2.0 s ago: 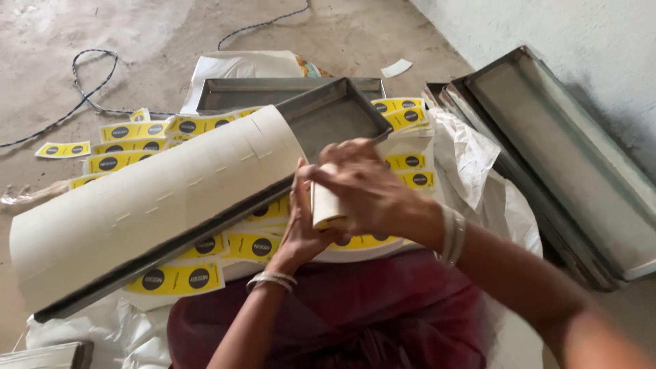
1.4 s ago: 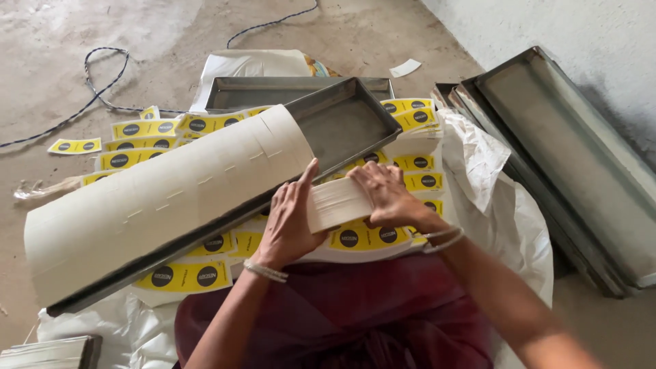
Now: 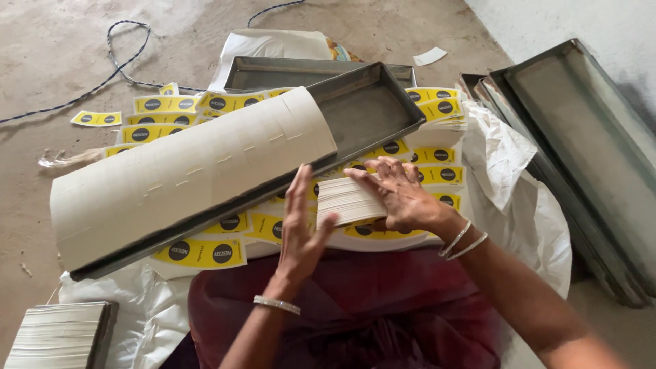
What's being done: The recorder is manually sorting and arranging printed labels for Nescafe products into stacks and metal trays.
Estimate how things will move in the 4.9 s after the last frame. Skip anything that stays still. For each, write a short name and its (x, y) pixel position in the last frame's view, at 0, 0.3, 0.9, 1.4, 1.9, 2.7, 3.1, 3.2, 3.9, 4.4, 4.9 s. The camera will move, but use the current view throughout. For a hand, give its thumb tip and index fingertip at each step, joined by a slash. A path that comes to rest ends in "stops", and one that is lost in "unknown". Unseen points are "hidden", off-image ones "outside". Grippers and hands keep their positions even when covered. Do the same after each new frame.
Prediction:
stack of yellow Nescafe labels: (351, 200) (362, 191) (365, 193) (356, 190) (349, 197) (356, 192) (358, 194) (355, 195) (353, 154) (340, 110) (342, 110)
left hand: (328, 209)/(304, 167) (364, 224)/(346, 155) (359, 228)/(325, 142) (358, 217)/(331, 135) (339, 230)/(328, 169) (343, 230)/(329, 162) (341, 231)/(327, 162) (339, 233)/(325, 162) (311, 183)/(293, 111) (301, 121)/(304, 96) (339, 150)/(335, 116)
right hand: (371, 235)/(350, 171) (388, 222)/(364, 156) (387, 224)/(369, 158) (368, 234)/(361, 169) (381, 220)/(364, 165) (371, 222)/(381, 159) (359, 177)/(365, 128) (368, 168)/(372, 117) (372, 182)/(379, 139) (355, 107)/(360, 103) (359, 144)/(353, 111)

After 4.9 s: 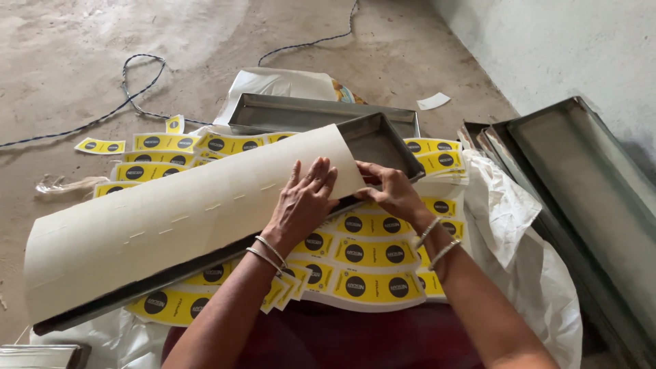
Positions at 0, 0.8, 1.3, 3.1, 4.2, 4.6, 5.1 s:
stack of yellow Nescafe labels: (339, 162) (326, 162) (337, 164) (321, 181) (301, 184) stops
long metal tray with a row of labels: (226, 218) (226, 218) (226, 218) (163, 243) (273, 184) stops
left hand: (335, 202)/(332, 167) (354, 184)/(359, 150) (417, 198)/(424, 150) unknown
right hand: (357, 197)/(352, 161) (377, 195)/(388, 169) (463, 174)/(474, 168) (348, 161)/(358, 145) (325, 217)/(318, 184) (324, 219)/(318, 186) (326, 211)/(320, 193)

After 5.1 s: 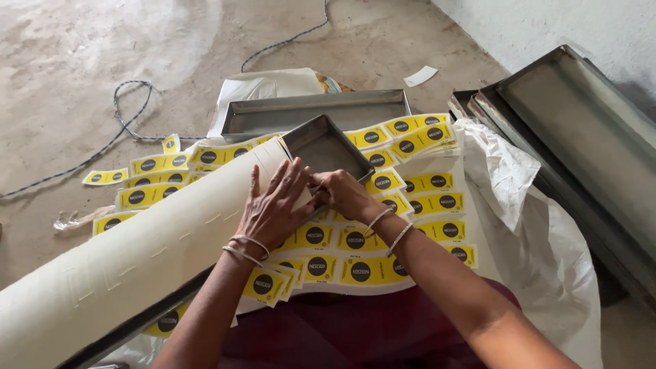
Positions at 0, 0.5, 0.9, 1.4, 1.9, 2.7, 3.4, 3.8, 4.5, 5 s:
stack of yellow Nescafe labels: (421, 140) (421, 140) (421, 140) (421, 137) (408, 142) (417, 139) (454, 150) (420, 116) (402, 86) (401, 80)
left hand: (311, 206)/(306, 168) (314, 201)/(305, 157) (332, 170)/(327, 143) (410, 160)/(415, 117) (417, 113)/(412, 98) (444, 115)/(419, 118) (428, 106)/(408, 121) (418, 120)/(407, 121) (368, 154)/(360, 131) (372, 152)/(367, 136)
right hand: (314, 195)/(306, 179) (305, 208)/(304, 193) (427, 130)/(443, 111) (428, 139)/(443, 125) (426, 136)/(440, 135) (423, 138)/(435, 122) (470, 150)/(477, 144) (433, 108)/(455, 93) (406, 74)/(412, 79) (408, 70)/(414, 67)

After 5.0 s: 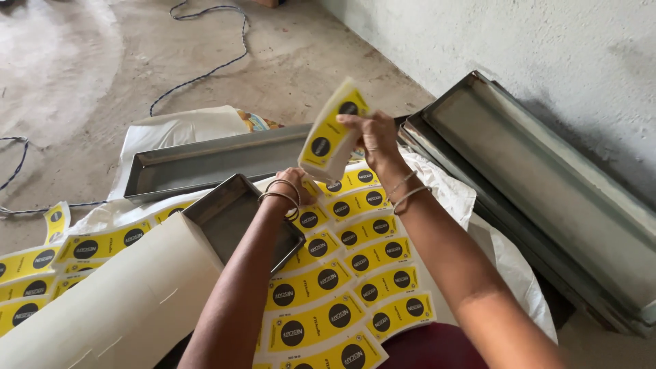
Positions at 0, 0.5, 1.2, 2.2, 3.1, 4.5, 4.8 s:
stack of yellow Nescafe labels: (334, 131) (362, 53) (313, 333) (287, 317) (329, 313) (289, 332) (304, 305)
left hand: (316, 201)/(310, 183) (314, 187)/(305, 167) outside/(272, 318) outside/(186, 342) (320, 354)/(291, 285) outside/(230, 293) outside/(215, 325)
right hand: (341, 119)/(348, 113) (379, 43)/(384, 15) (354, 358)/(329, 278) (276, 346)/(208, 342) (375, 319)/(383, 225) (311, 368)/(298, 290) (349, 323)/(316, 279)

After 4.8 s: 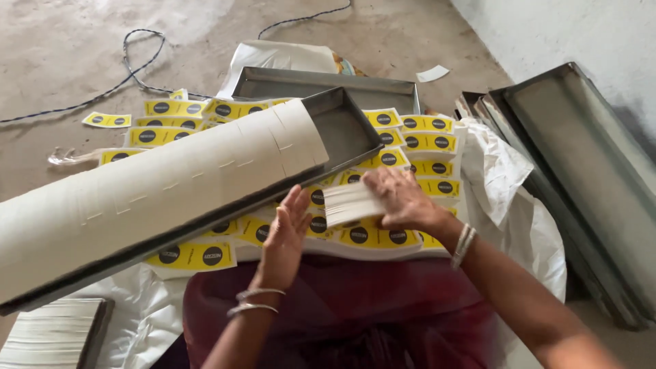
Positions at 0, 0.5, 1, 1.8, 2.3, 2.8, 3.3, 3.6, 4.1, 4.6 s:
stack of yellow Nescafe labels: (357, 202) (345, 210) (354, 200) (340, 194) (339, 205) (335, 209) (340, 213) (347, 209) (348, 219) (350, 218)
left hand: (289, 220)/(300, 186) (287, 219)/(303, 197) (286, 219)/(271, 190) (344, 232)/(312, 167) (333, 241)/(312, 172) (340, 232)/(300, 157) (333, 246)/(319, 175) (338, 223)/(334, 171) (331, 153)/(354, 148) (333, 153)/(348, 153)
right hand: (387, 224)/(370, 186) (366, 237)/(344, 187) (366, 207)/(341, 182) (351, 220)/(329, 165) (377, 220)/(355, 180) (343, 239)/(344, 190) (368, 235)/(356, 193) (366, 236)/(357, 185) (375, 238)/(364, 203) (383, 236)/(366, 201)

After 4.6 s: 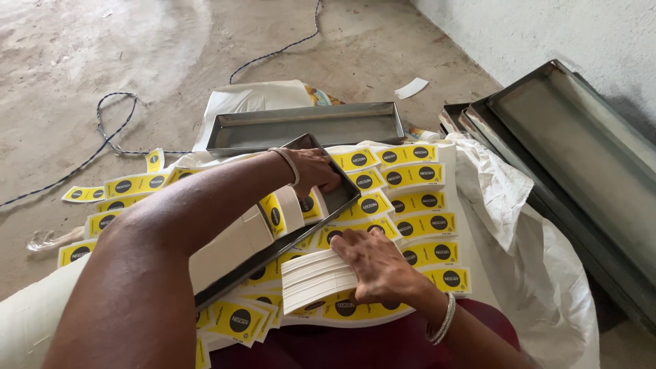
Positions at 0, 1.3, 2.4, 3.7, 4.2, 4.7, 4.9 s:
stack of yellow Nescafe labels: (326, 277) (299, 162) (284, 181) (291, 182) (287, 187) (282, 188) (286, 184)
left hand: (304, 195)/(321, 193) (284, 210)/(279, 175) (293, 241)/(301, 232) (259, 210)/(243, 183) (245, 195)/(236, 177) (273, 248)/(295, 221) (267, 237)/(284, 205)
right hand: (365, 293)/(342, 252) (294, 188)/(322, 158) (309, 189)/(311, 178) (307, 150)/(308, 145) (292, 159)/(285, 158) stops

